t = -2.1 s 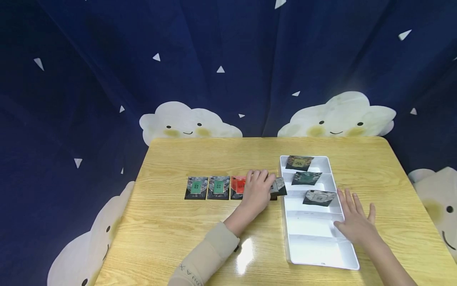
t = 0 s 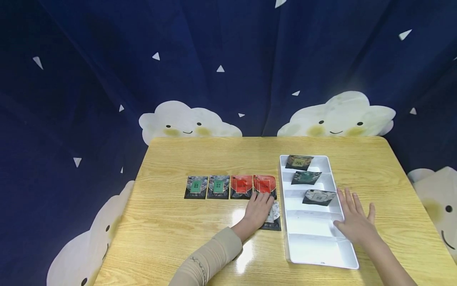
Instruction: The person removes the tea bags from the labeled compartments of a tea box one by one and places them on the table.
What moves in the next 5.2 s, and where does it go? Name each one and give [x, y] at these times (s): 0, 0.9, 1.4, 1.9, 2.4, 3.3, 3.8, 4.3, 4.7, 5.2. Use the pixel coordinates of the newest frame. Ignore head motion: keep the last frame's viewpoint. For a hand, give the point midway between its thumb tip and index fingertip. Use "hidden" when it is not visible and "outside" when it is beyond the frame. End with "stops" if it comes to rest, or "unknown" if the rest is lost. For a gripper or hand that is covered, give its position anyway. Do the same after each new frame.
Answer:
white and black tea bag: [318, 197] [318, 197] [318, 197] [318, 197] [324, 199] [319, 191] [300, 183] [267, 192] [250, 199] [241, 210]
left hand: [271, 201] [299, 186] [321, 190] [322, 190] [322, 191] [314, 182] [290, 176] [260, 184] [245, 191] [236, 199]

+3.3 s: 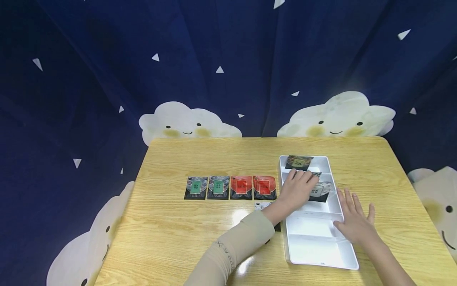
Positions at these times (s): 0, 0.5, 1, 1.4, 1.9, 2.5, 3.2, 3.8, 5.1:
white and black tea bag: [318, 191] [299, 183] [266, 192] [249, 199] [240, 210] [242, 216] [242, 216] stops
left hand: [314, 182] [290, 176] [259, 184] [245, 191] [236, 199] [238, 202] [238, 201] [252, 188] [313, 170]

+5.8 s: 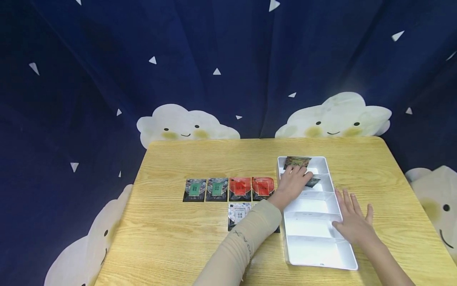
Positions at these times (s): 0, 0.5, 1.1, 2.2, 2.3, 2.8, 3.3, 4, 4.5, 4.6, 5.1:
green and black tea bag: [311, 182] [312, 177] [289, 177] [214, 204] [215, 208] [214, 215] [216, 216] [216, 215] [209, 211] stops
left hand: [309, 177] [308, 174] [282, 174] [215, 198] [215, 199] [214, 202] [215, 204] [214, 201] [241, 177] [251, 173] [285, 161]

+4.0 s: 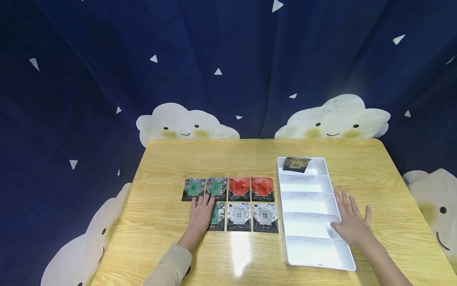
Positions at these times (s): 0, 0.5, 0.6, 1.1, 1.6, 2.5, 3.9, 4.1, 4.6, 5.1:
yellow and black tea bag: [296, 164] [296, 164] [296, 164] [296, 164] [296, 164] [304, 169] [276, 163] [267, 168] [239, 178] [214, 189]
left hand: [214, 201] [241, 177] [250, 173] [284, 162] [298, 161] [302, 164] [271, 158] [262, 163] [234, 172] [209, 182]

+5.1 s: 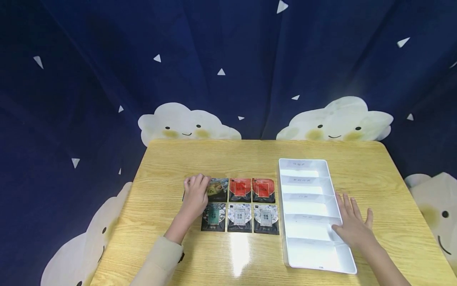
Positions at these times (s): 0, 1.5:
yellow and black tea bag: [216, 189] [192, 217]
left hand: [211, 183] [192, 205]

